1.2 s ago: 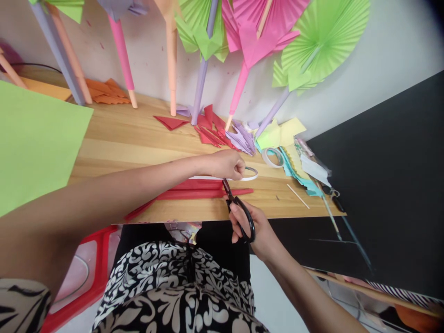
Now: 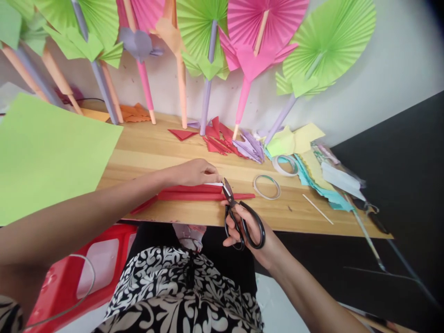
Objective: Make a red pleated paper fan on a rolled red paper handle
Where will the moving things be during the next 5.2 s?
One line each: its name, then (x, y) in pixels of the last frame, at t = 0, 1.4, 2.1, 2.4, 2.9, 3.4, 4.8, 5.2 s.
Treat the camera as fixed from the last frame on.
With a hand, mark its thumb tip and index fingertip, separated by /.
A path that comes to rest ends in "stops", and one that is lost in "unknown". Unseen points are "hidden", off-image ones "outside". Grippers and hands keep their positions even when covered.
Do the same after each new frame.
black-handled scissors: (236, 212) (287, 184) stops
red pleated paper fan with rolled handle: (194, 193) (206, 187) (195, 177) (187, 178) stops
white tape backing strip: (210, 184) (208, 176) (192, 166) hidden hidden hidden (185, 166) (186, 166)
left hand: (222, 180)/(216, 187) (192, 169)/(189, 174) (180, 172)/(179, 175) (181, 173)/(182, 176) (181, 173)/(184, 175) (181, 173)/(184, 175) (181, 160)/(184, 165) (184, 170)/(185, 172)
right hand: (234, 204)/(221, 202) (236, 180)/(234, 172) (208, 170)/(204, 169) (187, 168)/(187, 170) (187, 168)/(187, 171) (187, 168)/(186, 171) (193, 168)/(184, 156) (192, 170)/(182, 157)

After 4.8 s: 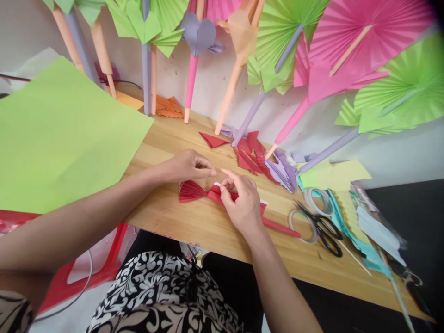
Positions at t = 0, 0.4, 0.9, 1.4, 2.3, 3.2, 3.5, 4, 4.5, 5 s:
left hand: (215, 176)/(214, 180) (213, 187)/(213, 188) (213, 185)/(217, 183) (210, 185)/(210, 187) (211, 186)/(213, 190) stops
right hand: (225, 187)/(219, 172) (222, 188)/(216, 171) (224, 187)/(219, 170) (222, 187)/(221, 187) (220, 185)/(217, 186) stops

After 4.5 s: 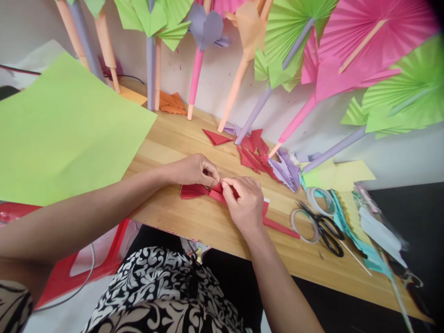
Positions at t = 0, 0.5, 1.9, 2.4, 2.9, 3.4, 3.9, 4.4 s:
red pleated paper fan with rolled handle: (222, 197) (222, 196) (223, 196) (222, 196) (222, 196) (226, 195) (240, 197) (231, 192)
white tape backing strip: hidden hidden hidden hidden hidden (230, 179) (262, 197) (413, 311)
left hand: (214, 184)/(216, 187) (215, 184)/(217, 187) (220, 184)/(216, 185) (219, 184)/(216, 185) (220, 185)/(218, 186) (216, 182)/(215, 184) (212, 178)/(208, 180) (213, 177)/(209, 177)
right hand: (224, 182)/(220, 185) (223, 182)/(221, 184) (225, 181)/(221, 183) (225, 181)/(221, 184) (227, 182)/(223, 186) (235, 181)/(230, 184) (287, 203)/(285, 204) outside/(426, 322)

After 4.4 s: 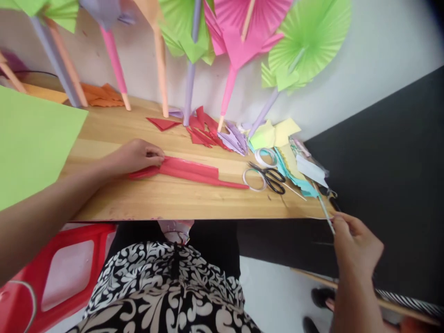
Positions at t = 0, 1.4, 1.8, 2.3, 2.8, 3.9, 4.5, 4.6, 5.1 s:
red pleated paper fan with rolled handle: (186, 170) (195, 173) (186, 179) (182, 182) (177, 183) (183, 182) (187, 186) stops
left hand: (163, 160)/(162, 162) (171, 176)/(177, 171) (156, 181)/(164, 179) (154, 191)/(162, 170) (137, 190)/(158, 184) (161, 196)/(163, 196) stops
right hand: (338, 223)/(333, 216) (218, 189)/(207, 181) (208, 189)/(200, 182) (207, 191)/(199, 184) (193, 192)/(185, 184) (179, 197)/(168, 190) (217, 191)/(208, 185) (216, 190)/(209, 184) (224, 175)/(214, 175)

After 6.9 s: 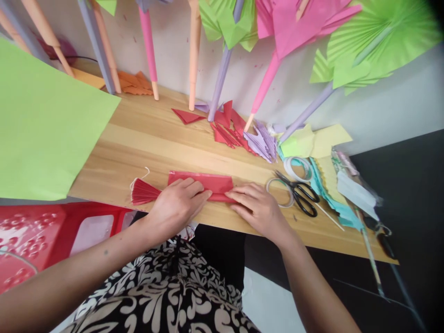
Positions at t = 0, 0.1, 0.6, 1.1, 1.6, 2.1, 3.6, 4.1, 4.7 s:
red pleated paper fan with rolled handle: (208, 189) (209, 188) (202, 188) (201, 187) (201, 183) (200, 181) (195, 178) (194, 176) (217, 139)
left hand: (208, 200)/(209, 195) (208, 199)/(210, 194) (170, 197)/(180, 187) (169, 193)/(177, 182) (168, 187)/(172, 184) (167, 181)/(170, 178) (157, 178)/(160, 178) (159, 172)/(161, 175) (160, 162)/(172, 159)
right hand: (233, 204)/(224, 196) (231, 203)/(223, 196) (232, 198)/(222, 190) (232, 197)/(228, 195) (233, 189)/(231, 186) (232, 190)/(229, 186) (232, 183)/(226, 183) (229, 180)/(220, 174) (229, 157)/(222, 157)

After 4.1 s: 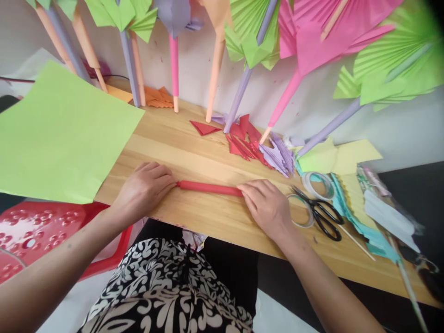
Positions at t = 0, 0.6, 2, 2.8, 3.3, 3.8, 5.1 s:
red pleated paper fan with rolled handle: (209, 188) (234, 153) (215, 150) (215, 162) (215, 165) (216, 178) (220, 163)
left hand: (176, 183)/(177, 185) (182, 178)/(193, 174) (225, 135)/(215, 145) (216, 121)/(217, 134) (210, 113)/(217, 127) (217, 122)/(224, 127) (206, 110)/(215, 118)
right hand: (244, 194)/(234, 187) (246, 172)/(237, 171) (221, 172)/(211, 164) (212, 173)/(207, 173) (224, 161)/(206, 169) (214, 169)/(212, 176) (226, 162)/(211, 173)

